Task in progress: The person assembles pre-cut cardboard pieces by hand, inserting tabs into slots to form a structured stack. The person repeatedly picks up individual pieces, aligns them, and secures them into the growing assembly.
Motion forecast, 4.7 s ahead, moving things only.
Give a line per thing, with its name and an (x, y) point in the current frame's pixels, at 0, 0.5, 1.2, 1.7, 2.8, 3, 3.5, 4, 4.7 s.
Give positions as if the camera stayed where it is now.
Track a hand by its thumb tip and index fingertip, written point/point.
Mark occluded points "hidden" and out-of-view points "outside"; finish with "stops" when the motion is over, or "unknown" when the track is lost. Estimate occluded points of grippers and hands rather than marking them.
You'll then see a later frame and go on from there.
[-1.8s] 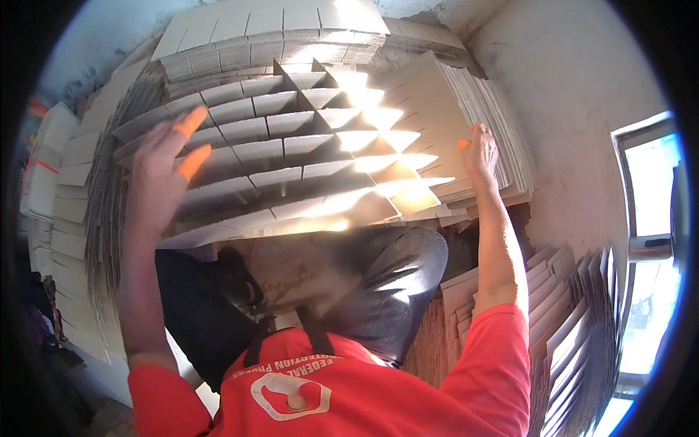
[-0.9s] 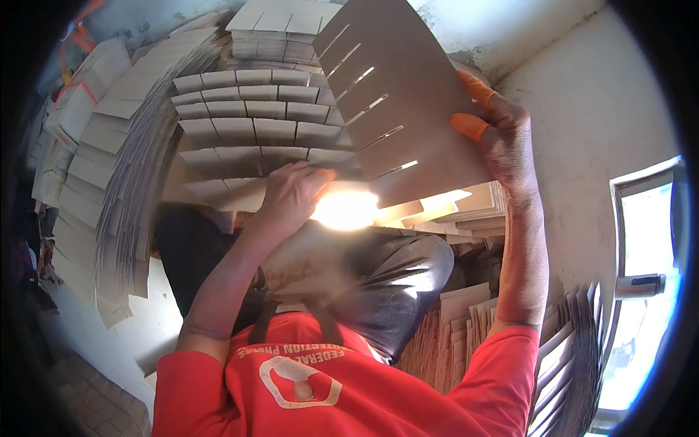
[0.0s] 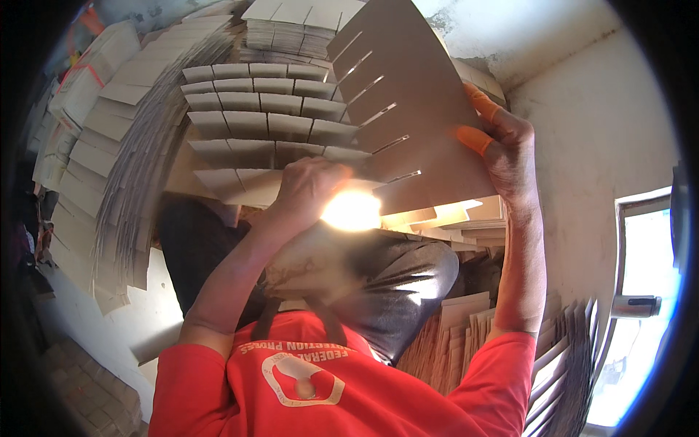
cardboard divider grid: (289, 137) (292, 133) (347, 138) (348, 143) (280, 128) (279, 128) (284, 126) (293, 129) (322, 137)
short slotted cardboard sheet: (406, 111) (372, 116) (362, 126) stops
short slotted cardboard sheet: hidden (467, 145) (467, 145) (494, 148) (362, 104) (346, 104) (327, 103) (325, 102) (320, 121)
left hand: (336, 183)/(345, 175) (340, 182)/(346, 176) (317, 182)/(326, 152) (293, 174)/(296, 151) (303, 173)/(307, 165) (304, 173)/(307, 165) (306, 170)/(307, 162) (306, 171)/(309, 169) (318, 177)/(330, 141)
right hand: (460, 136)/(458, 90) (411, 147)/(401, 117) (494, 179)/(506, 166) (516, 185)/(527, 182) (418, 126)/(420, 71) (388, 129)/(382, 69) (361, 146)/(348, 79) (363, 152)/(347, 96) (417, 134)/(411, 122)

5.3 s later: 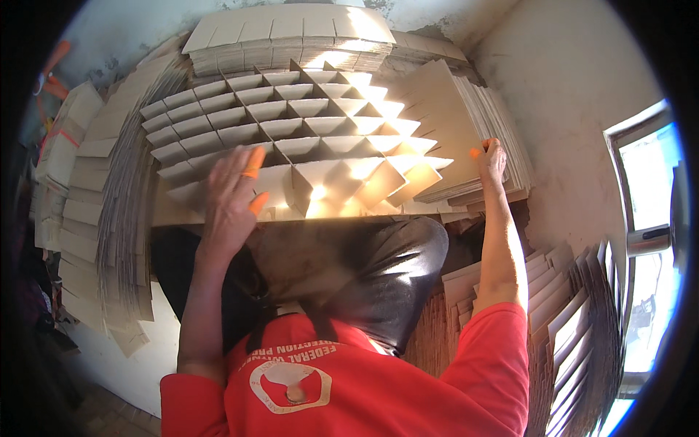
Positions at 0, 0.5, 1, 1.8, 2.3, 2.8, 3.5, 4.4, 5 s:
cardboard divider grid: (289, 140) (289, 140) (273, 141) (220, 147) (253, 142) (273, 132) (271, 137) (288, 133) (221, 153)
short slotted cardboard sheet: (437, 126) (457, 106) (411, 25) (201, 119) (210, 122) (207, 112) (222, 133) (222, 133) hidden
short slotted cardboard sheet: hidden hidden (424, 117) (424, 117) (424, 117) (424, 117) (424, 117) (519, 80) (210, 104)
left hand: (260, 192)/(259, 150) (212, 181)/(199, 154) (216, 188)/(207, 166) (219, 182)/(216, 173) (221, 178)/(218, 167) (224, 180)/(221, 174) (218, 183)/(215, 170) (212, 184)/(208, 167) (200, 189)/(195, 173)
right hand: (474, 149)/(484, 146) (511, 135)/(513, 133) (492, 68)/(506, 50) (283, 101)/(276, 49) (265, 126)/(247, 92) (262, 156)/(244, 126) (332, 124)/(323, 96) (518, 121)/(534, 107) (275, 98)/(265, 39)

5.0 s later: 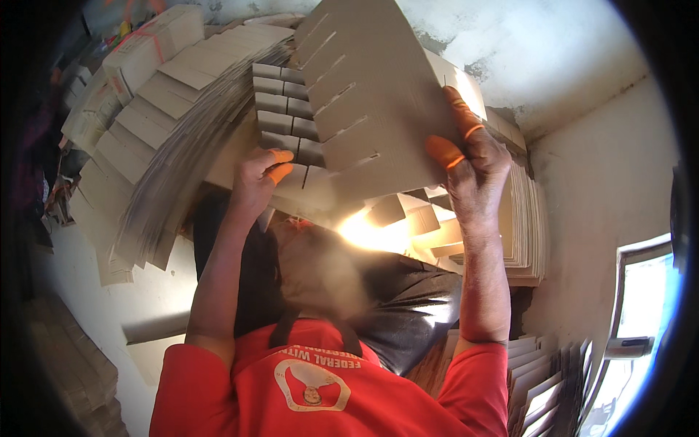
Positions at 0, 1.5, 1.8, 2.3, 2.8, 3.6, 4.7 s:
cardboard divider grid: (317, 147) (345, 141) (342, 140) (348, 148) (410, 169) (433, 147) (190, 131)
short slotted cardboard sheet: (371, 109) (310, 113) (298, 117) (292, 132) hidden hidden hidden
left hand: (286, 170)/(289, 154) (294, 163)/(294, 154) (294, 163)/(294, 153) (287, 172)/(292, 141) (332, 152)/(361, 102) (360, 119)/(399, 105) (198, 143)/(191, 130)
right hand: (435, 141)/(448, 92) (336, 136)/(328, 114) (320, 157)/(313, 139) (332, 156)/(343, 132) (367, 211)/(376, 187) (464, 210)/(475, 184) (517, 225)/(520, 228)

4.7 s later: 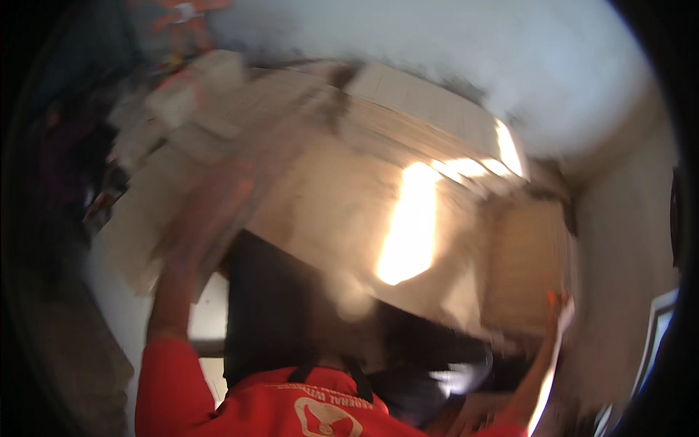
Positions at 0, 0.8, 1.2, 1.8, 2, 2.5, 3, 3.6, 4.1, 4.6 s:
cardboard divider grid: (235, 180) (216, 157) hidden hidden hidden hidden hidden hidden hidden hidden
short slotted cardboard sheet: (524, 262) (572, 207) (590, 221) (548, 228) (554, 225) (567, 230) (573, 236) stops
long slotted cardboard strip: (437, 109) (437, 109) (437, 109) (450, 118) (447, 115) (443, 122) (439, 156) (446, 233) (460, 237) (456, 244)
long slotted cardboard strip: hidden hidden hidden hidden hidden hidden (528, 147) (528, 147) (504, 141) (490, 164)
left hand: (245, 189)/(240, 175) (320, 301)/(322, 276) (484, 167)/(491, 139) (492, 135)/(494, 130) (488, 133)/(495, 134) (495, 153)/(507, 144) (489, 198)/(506, 190) (512, 273)/(526, 231) (517, 173)/(525, 167) (504, 193)/(508, 190)
right hand: (556, 295)/(559, 298) (562, 273)/(569, 266) (569, 254)/(569, 253) (562, 254)/(555, 258) (554, 253)/(549, 260) (552, 252)/(548, 261) (551, 249)/(546, 258) (536, 256)/(535, 260) stops

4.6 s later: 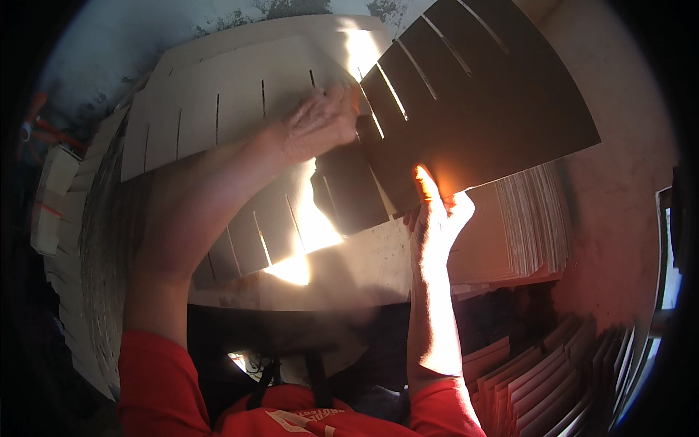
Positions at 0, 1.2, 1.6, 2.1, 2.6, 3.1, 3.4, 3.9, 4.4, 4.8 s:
short slotted cardboard sheet: (475, 107) (468, 107) (470, 108) (474, 108) (472, 101) (474, 109) (468, 113) (461, 113) stops
long slotted cardboard strip: (251, 104) (312, 190) (307, 189) (306, 193) (309, 206) hidden hidden hidden hidden hidden
long slotted cardboard strip: (268, 31) (271, 54) (268, 55) (270, 71) (260, 98) (268, 172) (317, 201) (310, 191) (313, 193) (317, 227)
long slotted cardboard strip: hidden hidden hidden hidden hidden (271, 59) (271, 59) (271, 55) (264, 73) (280, 129)
left hand: (328, 113)/(333, 105) (332, 61)/(331, 61) (339, 67)/(347, 62) (348, 92)/(358, 83) (345, 106)/(355, 98) (360, 204)/(361, 201) (385, 134)/(364, 81) (334, 65)/(342, 52) (337, 80)/(349, 65) (362, 152)/(371, 140)
right hand: (419, 172)/(422, 183) (417, 173)/(417, 178) (413, 173)/(415, 181) (416, 173)/(419, 179) (413, 174)/(414, 178) (427, 176)/(429, 176) (434, 184)/(437, 176) (430, 184)/(431, 176) (426, 183)/(427, 178) (424, 181)/(426, 176)

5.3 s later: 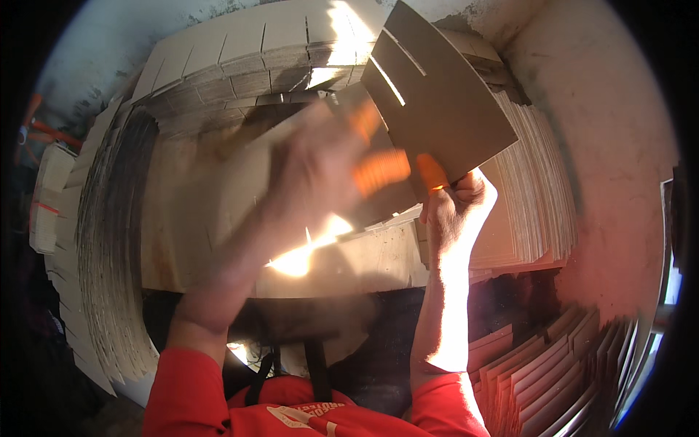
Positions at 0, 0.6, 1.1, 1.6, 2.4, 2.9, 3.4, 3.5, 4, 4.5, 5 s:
short slotted cardboard sheet: (435, 96) (429, 98) (430, 97) (430, 98) (432, 100) (438, 98) (434, 90) (432, 90) (429, 89) (425, 89) (417, 80)
long slotted cardboard strip: (289, 180) (299, 177) (298, 177) (298, 177) (313, 208) hidden hidden hidden hidden hidden hidden
long slotted cardboard strip: (260, 35) (254, 43) (253, 42) (246, 61) (255, 108) (291, 162) (322, 154) (318, 157) (314, 162) (312, 162) (281, 242)
long slotted cardboard strip: hidden hidden hidden hidden (264, 32) (264, 32) (257, 40) (254, 38) (245, 41) (244, 60) (228, 127)
left hand: (390, 167)/(375, 117) (312, 42)/(307, 42) (321, 42)/(334, 32) (325, 50)/(334, 42) (349, 104)/(355, 102) (390, 202)/(396, 177) (322, 39)/(318, 40) (317, 30)/(314, 33) (317, 24)/(338, 7) (319, 35)/(334, 19) (337, 112)/(343, 103)
right hand: (423, 166)/(428, 153) (414, 157)/(420, 153) (420, 154)/(421, 153) (422, 154)/(424, 154) (444, 159)/(450, 140) (452, 158)/(456, 143) (435, 160)/(442, 142) (435, 156)/(442, 144) (437, 152)/(434, 148) (432, 153)/(428, 167) (426, 155)/(466, 115)

